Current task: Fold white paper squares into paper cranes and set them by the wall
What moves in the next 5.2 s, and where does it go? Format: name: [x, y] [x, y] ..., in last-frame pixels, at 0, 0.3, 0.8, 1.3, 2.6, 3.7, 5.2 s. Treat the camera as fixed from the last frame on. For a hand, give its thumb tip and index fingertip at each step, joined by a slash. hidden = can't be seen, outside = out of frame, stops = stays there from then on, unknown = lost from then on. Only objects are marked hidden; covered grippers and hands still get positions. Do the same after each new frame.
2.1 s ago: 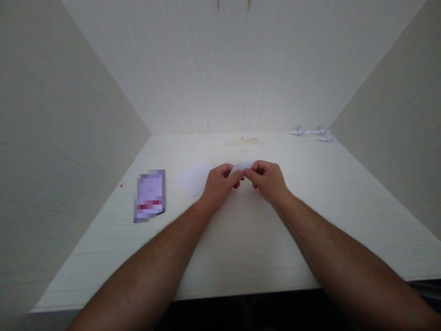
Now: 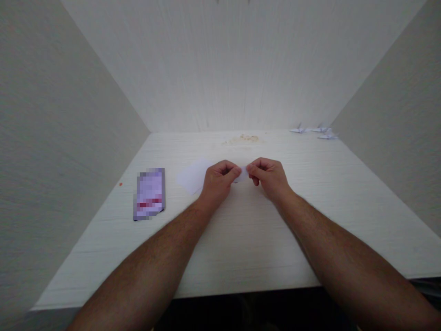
folded white paper: [244, 173] [246, 171] [243, 166] [242, 164] [244, 169] [242, 170] [244, 175]

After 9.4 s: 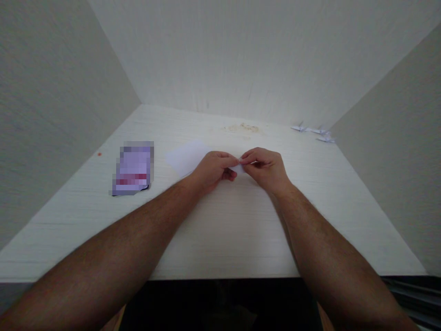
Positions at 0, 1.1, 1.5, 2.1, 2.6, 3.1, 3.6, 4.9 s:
right hand: [243, 165]/[241, 166] [240, 163]/[245, 157] [241, 160]/[245, 157] [241, 162]/[242, 159] [241, 163]/[240, 157] [241, 160]/[241, 154] [241, 160]/[244, 154] [241, 160]/[244, 165]

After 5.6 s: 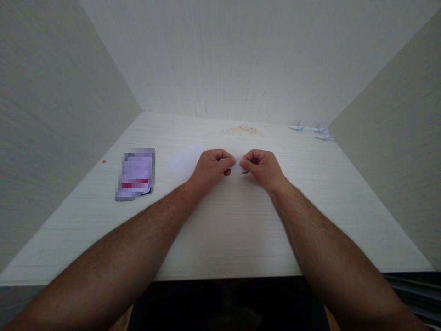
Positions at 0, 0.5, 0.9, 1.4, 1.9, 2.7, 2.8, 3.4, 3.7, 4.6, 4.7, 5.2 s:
right hand: [240, 162]/[243, 166] [240, 161]/[242, 165] [241, 158]/[241, 160] [238, 161]/[238, 157] [235, 162]/[240, 164] stops

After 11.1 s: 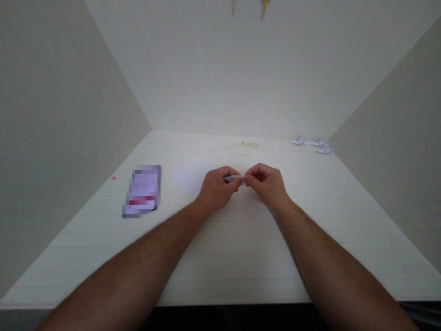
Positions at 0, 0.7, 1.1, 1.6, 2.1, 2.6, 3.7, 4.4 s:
folded white paper: [241, 179] [241, 179] [241, 180] [243, 180] [242, 183] [243, 182] [243, 194] [254, 243]
left hand: [243, 178]/[239, 183] [243, 177]/[240, 178] [243, 178]/[239, 179] [241, 177]/[240, 180] [242, 179]/[240, 182] [239, 177]/[237, 182] [243, 189]/[240, 189] [253, 236]/[251, 235]
right hand: [245, 177]/[247, 179] [245, 177]/[248, 181] [245, 177]/[248, 181] [245, 178]/[249, 181] [244, 179]/[247, 183] [244, 177]/[248, 180] [245, 188]/[247, 189] [258, 237]/[262, 243]

